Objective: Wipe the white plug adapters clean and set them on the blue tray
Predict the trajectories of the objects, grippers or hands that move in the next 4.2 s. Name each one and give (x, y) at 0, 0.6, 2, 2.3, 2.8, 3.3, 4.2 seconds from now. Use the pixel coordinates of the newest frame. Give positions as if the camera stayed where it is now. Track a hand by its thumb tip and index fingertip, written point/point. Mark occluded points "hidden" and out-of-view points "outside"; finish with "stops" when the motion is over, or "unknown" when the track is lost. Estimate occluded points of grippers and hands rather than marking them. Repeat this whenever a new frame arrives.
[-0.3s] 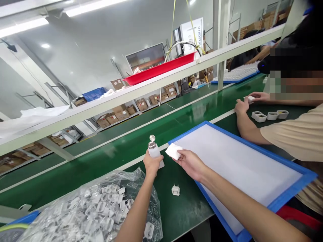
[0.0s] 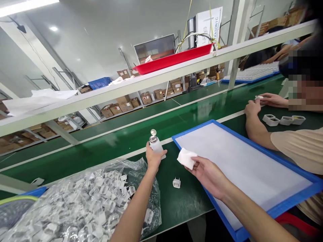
white wiping cloth: (187, 158) (192, 182) (174, 191) (175, 192) (175, 187) (193, 189) (188, 197)
white plug adapter: (177, 183) (176, 186) (171, 193) (173, 196) (167, 192) (162, 193) hidden
left hand: (163, 150)/(151, 143) (176, 189)/(177, 183) (167, 201)/(176, 189) (168, 203)/(176, 191) (162, 198)/(166, 185) (166, 199)/(164, 189) unknown
right hand: (191, 157)/(187, 152) (195, 183)/(192, 184) (179, 198)/(170, 196) (178, 191)/(178, 204) (176, 194)/(172, 196) (191, 200)/(188, 195) (188, 204)/(183, 199)

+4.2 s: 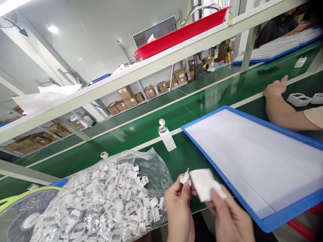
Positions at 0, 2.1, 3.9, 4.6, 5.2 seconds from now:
white wiping cloth: (205, 184) (214, 172) (196, 184) (202, 187) (208, 190)
white plug adapter: hidden (187, 175) (183, 174) (194, 182) (190, 177)
right hand: (207, 191)/(199, 186) (215, 181)/(214, 180) (194, 195)/(184, 191) unknown

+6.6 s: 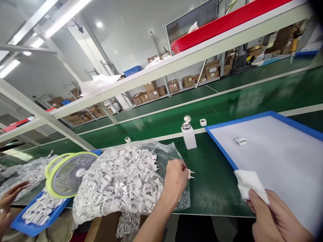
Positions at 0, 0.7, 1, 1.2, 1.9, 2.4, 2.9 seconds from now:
white wiping cloth: hidden (211, 177) (213, 184) (211, 187) (210, 184) (217, 175) (216, 190)
white plug adapter: (189, 173) (207, 177) (208, 178) (206, 179) (206, 180) (210, 184) (204, 177)
left hand: (182, 171)/(187, 173) (201, 182)/(211, 175) (199, 182)/(214, 177) (199, 182)/(212, 177) (203, 179)/(210, 175) (198, 184)/(212, 181) (203, 183)/(203, 172)

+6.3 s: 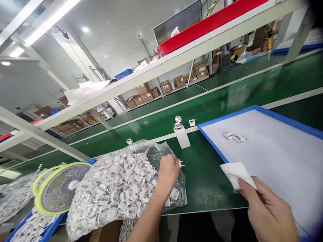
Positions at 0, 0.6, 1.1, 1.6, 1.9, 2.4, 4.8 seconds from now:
white wiping cloth: (237, 174) (210, 174) (206, 175) (205, 185) (202, 172) (201, 171) hidden
white plug adapter: (179, 163) (202, 181) (201, 180) (200, 180) (200, 179) (193, 168) (230, 135)
left hand: (177, 160)/(177, 165) (199, 184)/(209, 174) (194, 181)/(206, 173) (194, 180)/(201, 173) (193, 180)/(202, 173) (194, 167)/(193, 162) (160, 176)/(167, 177)
right hand: (234, 181)/(233, 186) (213, 181)/(210, 188) (211, 185)/(204, 187) (210, 192)/(204, 195) (206, 176)/(203, 183) (196, 180)/(189, 176) unknown

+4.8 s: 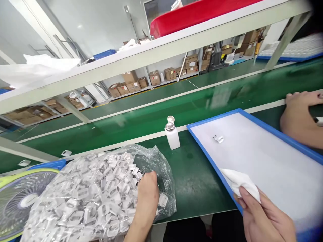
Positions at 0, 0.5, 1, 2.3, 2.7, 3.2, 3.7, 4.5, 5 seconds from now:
white wiping cloth: hidden hidden (234, 187) (201, 191) (207, 186) (205, 197) (229, 194) (210, 200) (218, 193)
white plug adapter: hidden hidden (169, 177) (195, 189) (195, 192) (191, 182) (198, 187) (198, 185) (199, 183)
left hand: (148, 183)/(155, 183) (152, 180)/(157, 185) (166, 179)/(172, 183) (190, 187)/(203, 182) (189, 194)/(200, 187) (197, 186)/(196, 181) (198, 188)/(202, 189) (209, 190)/(203, 180) (208, 186)/(206, 178)

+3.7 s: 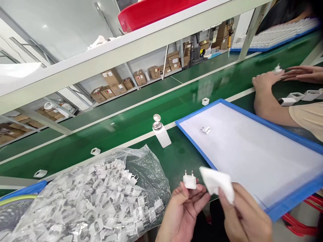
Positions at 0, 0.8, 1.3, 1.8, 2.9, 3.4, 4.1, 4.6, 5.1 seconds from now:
white wiping cloth: (218, 183) (201, 193) (207, 184) (202, 189) hidden hidden (206, 175) (192, 189) (193, 176)
white plug adapter: (190, 182) (190, 180) (191, 178) (185, 174) (216, 138) stops
left hand: (189, 183)/(193, 183) (198, 184)/(193, 175) (197, 180)/(196, 172) (193, 177)/(191, 171) (206, 156)/(208, 145) (136, 185)/(140, 181) (186, 187)/(189, 169) (181, 183)/(190, 177) (183, 186)/(195, 183)
right hand: (220, 195)/(215, 195) (204, 206)/(191, 194) (204, 196)/(194, 183) (204, 195)/(192, 184) unknown

